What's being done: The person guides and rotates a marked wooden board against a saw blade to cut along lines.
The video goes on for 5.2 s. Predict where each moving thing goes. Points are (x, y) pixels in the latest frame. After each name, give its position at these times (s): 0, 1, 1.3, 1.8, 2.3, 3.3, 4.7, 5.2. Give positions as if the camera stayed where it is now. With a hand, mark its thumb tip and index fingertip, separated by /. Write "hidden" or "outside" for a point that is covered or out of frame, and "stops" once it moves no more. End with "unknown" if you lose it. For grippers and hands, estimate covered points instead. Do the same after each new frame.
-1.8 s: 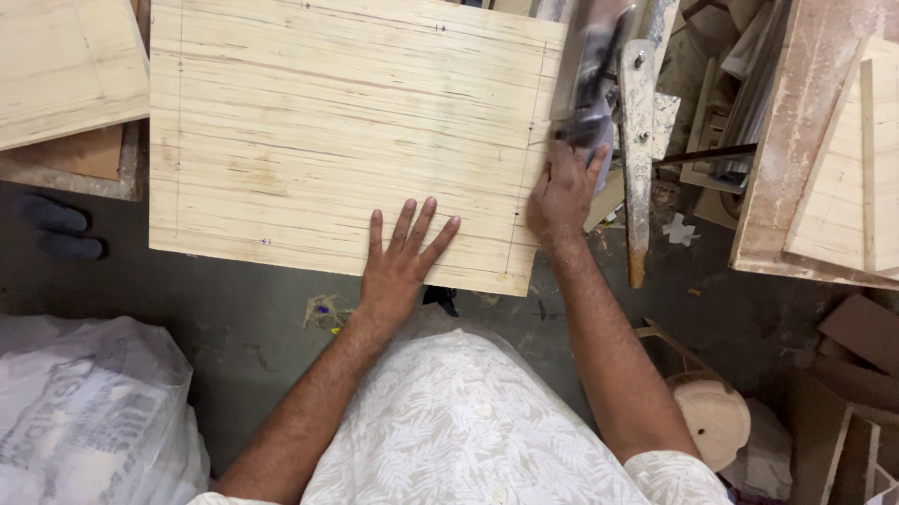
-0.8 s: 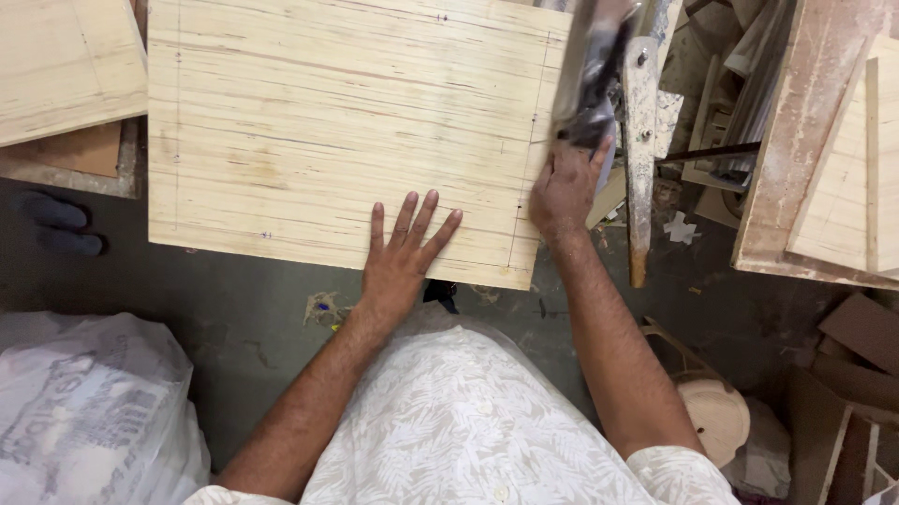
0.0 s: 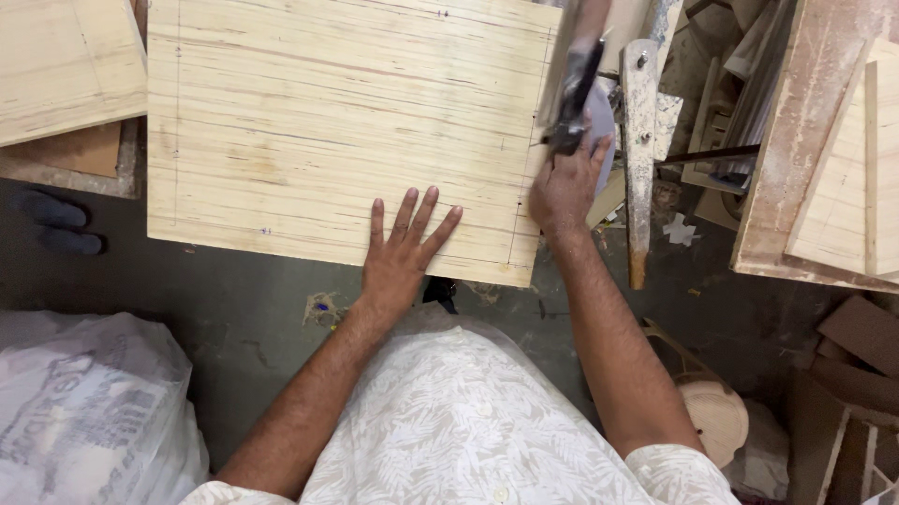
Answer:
left hand: (409, 245)/(459, 210) (461, 269)/(460, 206) (441, 249)/(461, 206) (432, 242)/(463, 201) (447, 250)/(460, 200) (405, 228)/(463, 192) (414, 228)/(460, 186) (403, 224)/(459, 185)
right hand: (552, 156)/(551, 140) (552, 151)/(568, 127) (553, 146)/(572, 114) (559, 140)/(584, 99) (558, 141)/(605, 106) (565, 143)/(615, 107) (564, 136)/(591, 94) (565, 110)/(582, 92)

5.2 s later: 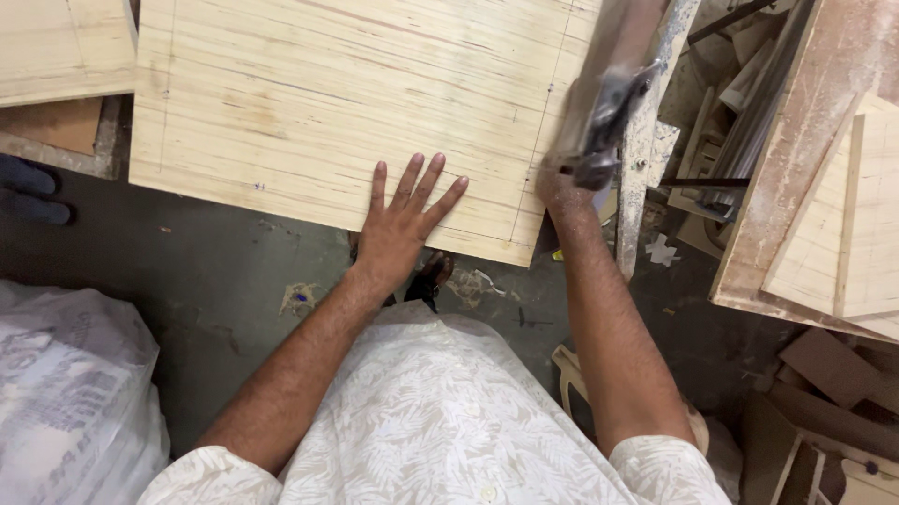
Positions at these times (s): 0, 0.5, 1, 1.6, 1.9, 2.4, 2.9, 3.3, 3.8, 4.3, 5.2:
marked pale wooden board: (351, 88) (347, 87) (349, 119) (371, 70) (488, 17) (541, 21) (539, 2) outside outside outside outside
long paint-spattered saw lever: (635, 177) (635, 177) (635, 177) (635, 177) (635, 177) (635, 177) (616, 201) (621, 192) (631, 196) (642, 202) (642, 202)
left hand: (401, 215)/(465, 182) (408, 212)/(465, 179) (396, 249)/(455, 214) (328, 196)/(399, 171) (431, 115)/(447, 73) (500, 162)/(500, 112) (482, 173)/(488, 110) (485, 148)/(487, 93) (511, 147)/(512, 101) (513, 147)/(518, 100) (495, 152)/(516, 105)
right hand: (574, 119)/(593, 103) (575, 126)/(608, 105) (558, 159)/(581, 125) (522, 206)/(548, 178) (497, 225)/(526, 198) (579, 281)/(587, 276) (617, 295)/(598, 284) (632, 274)/(604, 295) (709, 123)/(629, 102) (684, 32)/(599, 63) (552, 109)/(600, 89)

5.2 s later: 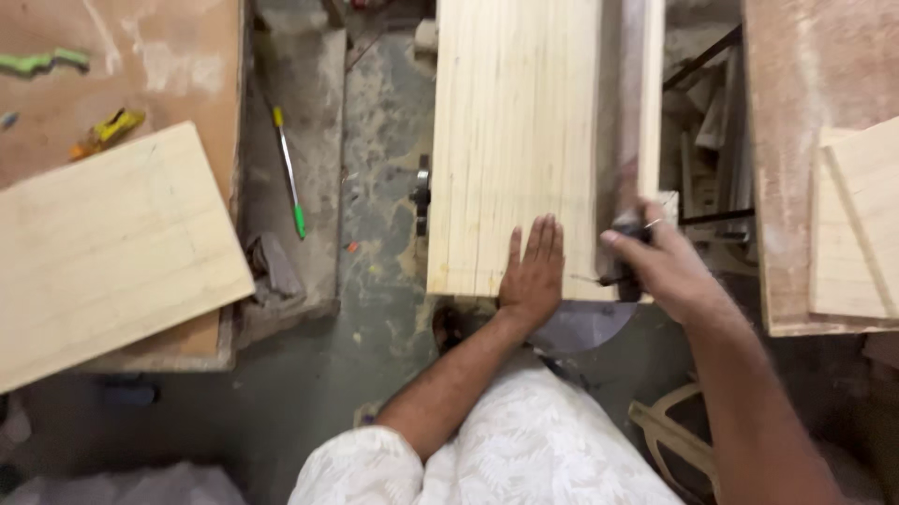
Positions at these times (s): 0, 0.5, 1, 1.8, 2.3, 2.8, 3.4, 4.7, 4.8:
marked pale wooden board: (545, 140) (551, 148) (543, 142) (516, 151) (564, 143) (583, 143) (573, 192) (678, 220) (678, 221)
left hand: (551, 264)/(557, 224) (553, 287)/(581, 253) (562, 301)/(579, 271) (556, 291)/(557, 278) (565, 291)/(556, 279) (474, 262)/(478, 260) (585, 354)/(574, 310) (555, 269)/(562, 259) (555, 267)/(560, 256)
right hand: (603, 236)/(628, 204) (632, 217)/(647, 184) (615, 228)/(612, 205) (575, 266)/(635, 218) (641, 247)/(657, 235) (675, 233)/(648, 258) (661, 307)/(627, 312) (695, 318)/(690, 283) (694, 318)/(690, 283)

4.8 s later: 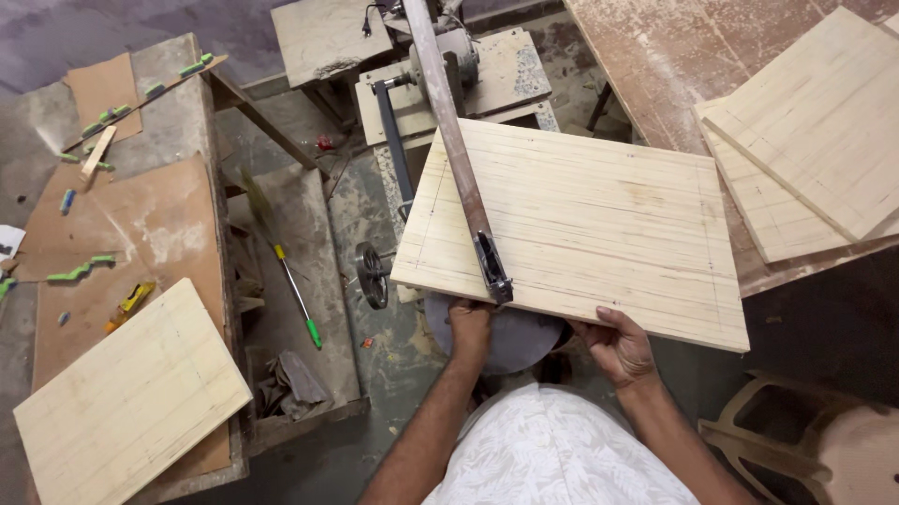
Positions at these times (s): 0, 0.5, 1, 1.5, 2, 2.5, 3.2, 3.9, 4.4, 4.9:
marked pale wooden board: (570, 229) (561, 232) (569, 223) (555, 226) (536, 233) (516, 225) (517, 223) (519, 227) (534, 216) (548, 215)
black saw blade clamp lever: (492, 262) (492, 262) (492, 262) (492, 262) (513, 309) (528, 316) (532, 321) (532, 327) (520, 306) (521, 262)
left hand: (491, 300)/(492, 289) (491, 313)/(490, 305) (499, 307)/(494, 298) (498, 315)/(498, 307) (510, 320)/(507, 305) (505, 311)/(506, 305) (507, 309)/(511, 301) (507, 314)/(509, 302) (513, 319)/(508, 284) (515, 318)/(504, 278)
right hand: (600, 310)/(597, 279) (589, 312)/(590, 284) (593, 312)/(595, 286) (591, 320)/(584, 309) (496, 242)/(508, 225) (484, 245)/(504, 224) (487, 241)/(506, 228) (510, 270)/(507, 286) (531, 282)/(542, 224) (621, 363)/(629, 362)

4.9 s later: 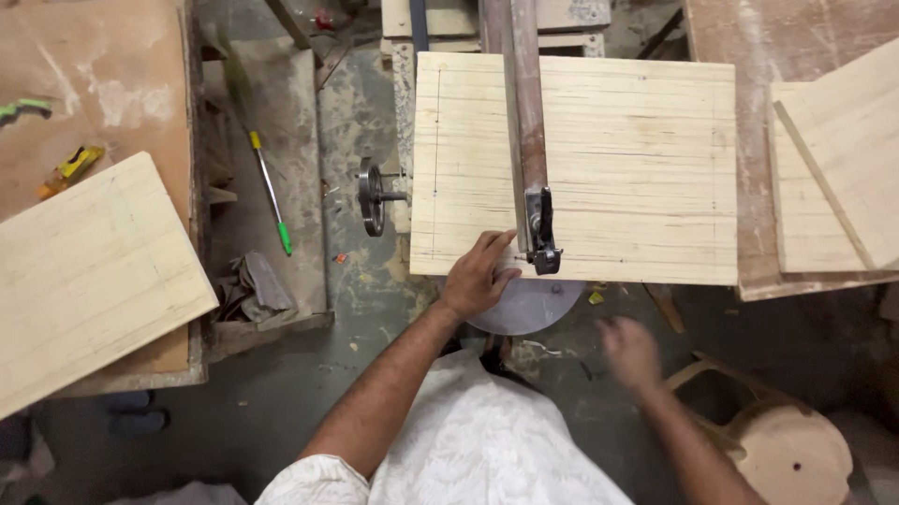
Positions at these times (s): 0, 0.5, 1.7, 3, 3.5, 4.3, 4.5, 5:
marked pale wooden board: (576, 168) (579, 165) (397, 167) (392, 166) (387, 177) (388, 187) stops
long paint-spattered saw lever: (664, 306) (646, 304) (606, 190) stops
left hand: (515, 273)/(512, 229) (515, 273)/(506, 226) (501, 288)/(492, 264) (406, 308)/(432, 266) stops
right hand: (602, 326)/(609, 325) (630, 312)/(649, 302) (470, 183)/(453, 146) (519, 268)/(514, 237) stops

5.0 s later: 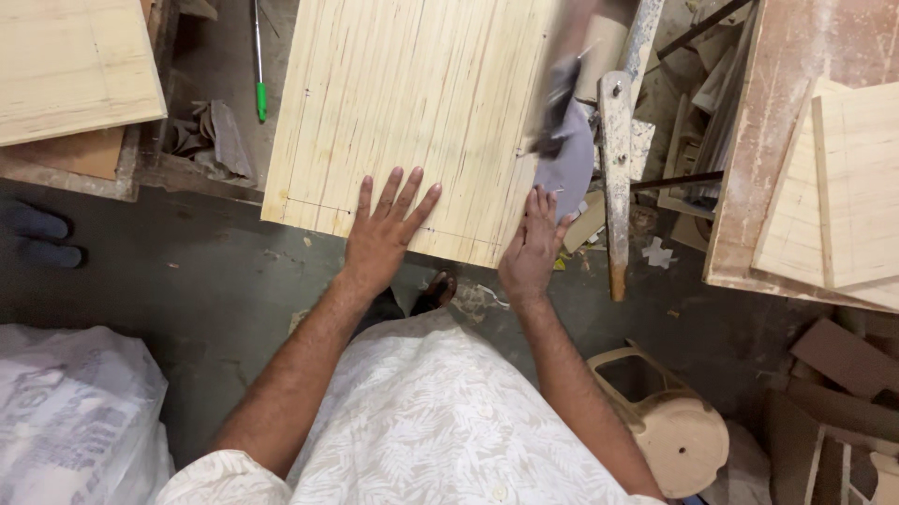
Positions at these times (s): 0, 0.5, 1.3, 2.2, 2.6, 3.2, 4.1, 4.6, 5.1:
right hand: (523, 221)/(533, 191) (525, 221)/(533, 190) (526, 220)/(535, 190) (530, 213)/(538, 181) (530, 208)/(537, 177) (531, 207)/(536, 176) (531, 205)/(537, 174) stops

